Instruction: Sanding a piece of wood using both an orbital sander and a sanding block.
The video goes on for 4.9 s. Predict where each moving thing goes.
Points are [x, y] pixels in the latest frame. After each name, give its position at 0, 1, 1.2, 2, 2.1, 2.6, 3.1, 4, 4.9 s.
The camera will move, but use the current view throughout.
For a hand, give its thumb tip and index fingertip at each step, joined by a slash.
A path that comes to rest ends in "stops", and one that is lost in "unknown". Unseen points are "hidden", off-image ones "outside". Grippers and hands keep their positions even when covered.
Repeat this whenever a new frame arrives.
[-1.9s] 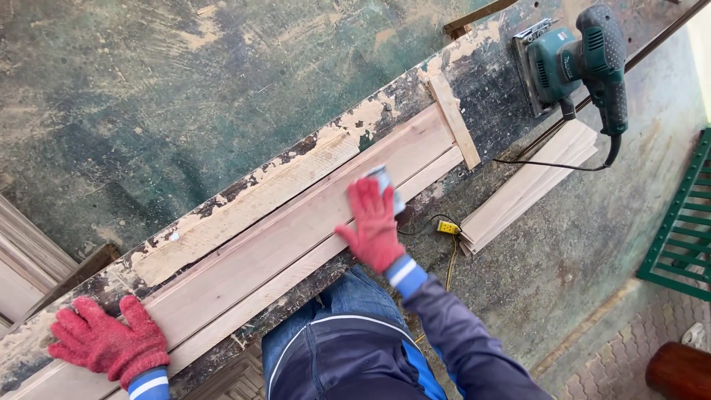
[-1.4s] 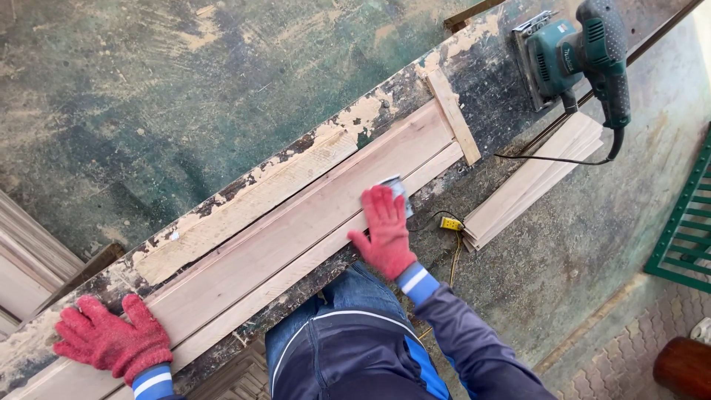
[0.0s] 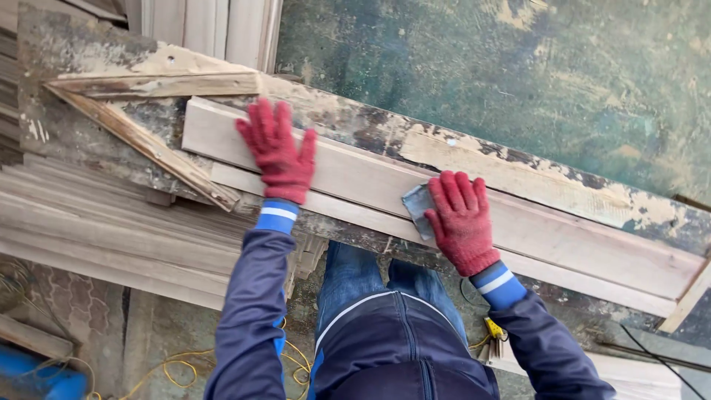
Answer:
blue-grey sanding block: [428, 209] [428, 195] [458, 203] [388, 197] [351, 183] [344, 169] [316, 171] [399, 170] [359, 173]
left hand: [316, 131]/[283, 105] [220, 104]/[176, 80] [222, 103]/[178, 79] [231, 107]/[185, 84] [230, 108]/[185, 85] [228, 105]/[183, 82] [227, 103]/[185, 80] [229, 104]/[187, 79] [233, 105]/[189, 78]
right hand: [421, 214]/[427, 182] [407, 196]/[422, 163] [439, 203]/[463, 173] [370, 201]/[375, 166] [337, 191]/[335, 156] [326, 176]/[325, 140] [303, 180]/[298, 148] [383, 175]/[389, 158] [341, 182]/[345, 173]

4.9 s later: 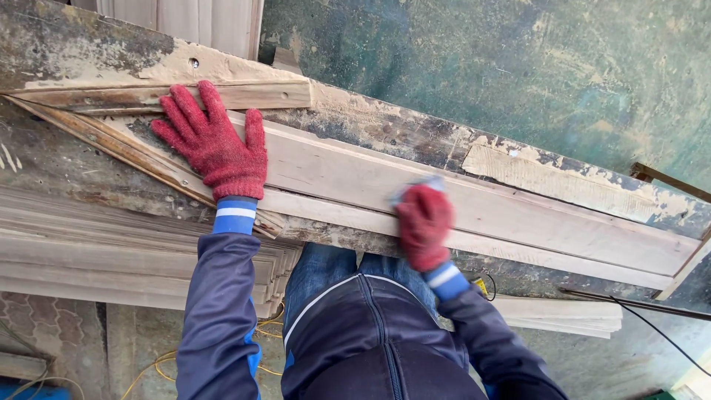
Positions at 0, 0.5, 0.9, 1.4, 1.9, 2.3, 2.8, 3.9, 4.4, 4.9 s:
blue-grey sanding block: [418, 194] [530, 226] [419, 177] [449, 187] [443, 183] [464, 199] [455, 215] [506, 216] [557, 239] [566, 247]
left hand: [256, 110]/[203, 79] [267, 112]/[219, 87] [354, 135]/[323, 110] [354, 135]/[324, 111] [353, 135]/[323, 111] [353, 135]/[323, 112] [352, 132]/[323, 109] [409, 205]/[372, 181] [444, 215]/[387, 190] [441, 218]/[385, 187]
right hand: [396, 203]/[401, 194] [503, 228]/[514, 214] [395, 197]/[401, 176] [424, 205]/[432, 183] [416, 202]/[423, 178] [436, 216]/[442, 192] [434, 237]/[433, 213] [486, 228]/[496, 205] [530, 251]/[533, 233] [542, 261]/[541, 244]

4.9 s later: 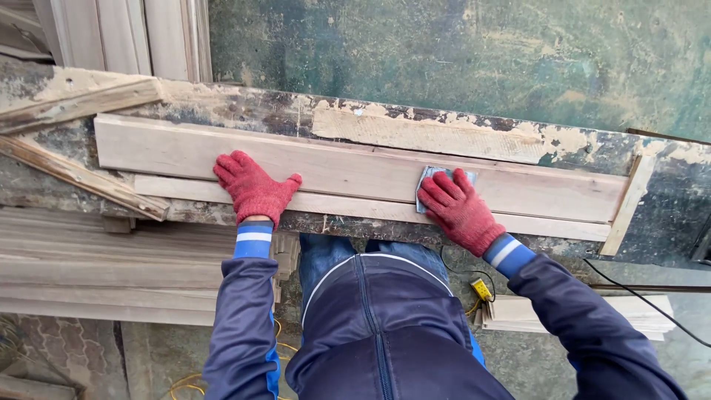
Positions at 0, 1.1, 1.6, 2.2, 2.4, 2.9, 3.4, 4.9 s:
blue-grey sanding block: [443, 189] [424, 165] [377, 173] [476, 180] [440, 192] [478, 184] [542, 178] [567, 207]
left hand: [300, 178]/[236, 154] [300, 177]/[235, 153] [297, 180]/[233, 158] [294, 172]/[227, 150] [295, 172]/[228, 150] [293, 182]/[228, 160] [296, 180]/[231, 159] [424, 183]/[360, 148]
right hand: [423, 209]/[416, 190] [395, 198]/[403, 162] [353, 211]/[363, 166] [440, 196]/[477, 168] [407, 217]/[431, 181] [434, 200]/[471, 169] [501, 190]/[531, 165] [544, 251]/[538, 209]

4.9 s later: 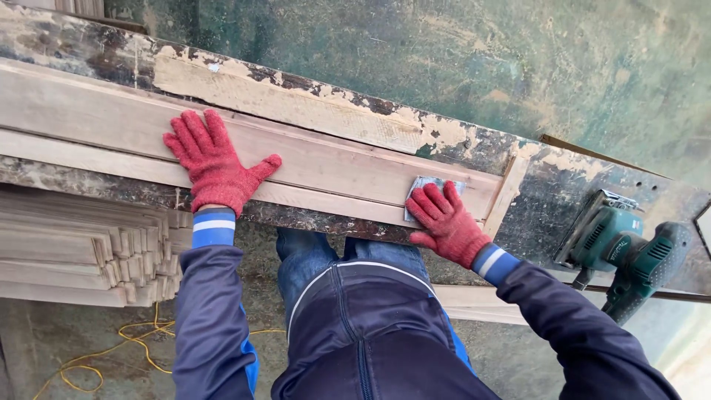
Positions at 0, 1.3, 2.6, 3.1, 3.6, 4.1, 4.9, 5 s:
blue-grey sanding block: [432, 200] [376, 167] [413, 184] [396, 178] [361, 174] [331, 173] [416, 167] [443, 187]
right hand: [406, 243]/[406, 199] [352, 216]/[356, 173] [394, 226]/[403, 189] [385, 223]/[391, 184] [359, 223]/[363, 186] [324, 221]/[327, 180] [392, 212]/[407, 170] [414, 230]/[428, 190]

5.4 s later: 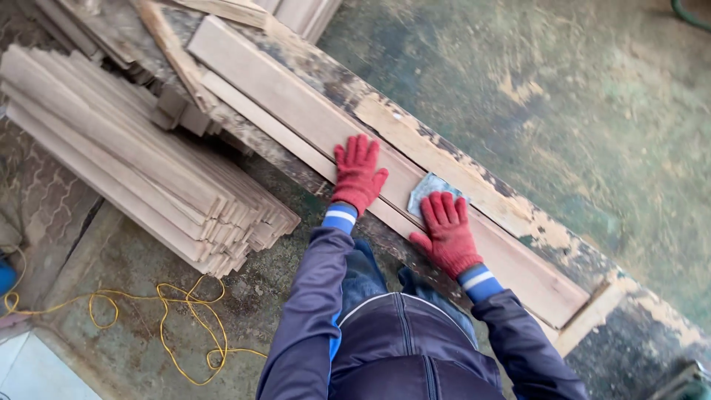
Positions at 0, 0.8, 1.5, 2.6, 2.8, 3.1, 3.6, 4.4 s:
blue-grey sanding block: [434, 198] [301, 129] [190, 34] [237, 56] [219, 46] [250, 67] [324, 108] [313, 83]
left hand: [389, 170]/[374, 142] [170, 134]/[160, 123] [170, 19]/[158, 13] [172, 14]/[166, 18] [172, 15]/[166, 19] [175, 19]/[167, 22] [182, 23]/[174, 24] [190, 32]/[181, 30]
right hand: [408, 243]/[426, 202] [286, 170]/[294, 133] [173, 71]/[186, 40] [208, 84]/[228, 61] [199, 74]/[210, 48] [221, 91]/[238, 71] [296, 122]/[312, 106] [281, 87]/[304, 80]

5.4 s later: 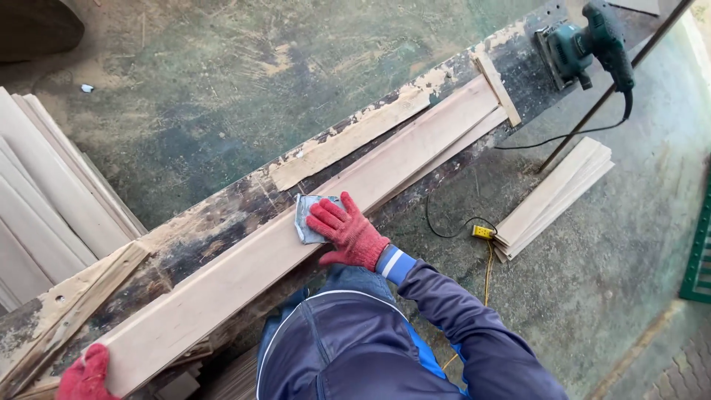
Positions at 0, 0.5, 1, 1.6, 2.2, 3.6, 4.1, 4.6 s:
blue-grey sanding block: [319, 219] [332, 228] [346, 202] [224, 308] [172, 343] [250, 286] [174, 341] [234, 290]
long pale wooden plank: [306, 231] [290, 259] [349, 185] [357, 187] [366, 186] [366, 186] [360, 180] [356, 181]
left hand: [101, 349]/[108, 360] outside [136, 337]/[117, 340] [158, 335]/[137, 342] [151, 337]/[136, 337] [141, 341]/[130, 339] [131, 345]/[126, 345] [133, 347]/[128, 345]
right hand: [324, 258]/[308, 218] [338, 243]/[325, 231] [351, 220]/[339, 204] [238, 326]/[216, 311] [182, 364]/[162, 342] [248, 308]/[236, 285] [186, 357]/[162, 339] [239, 308]/[218, 288]

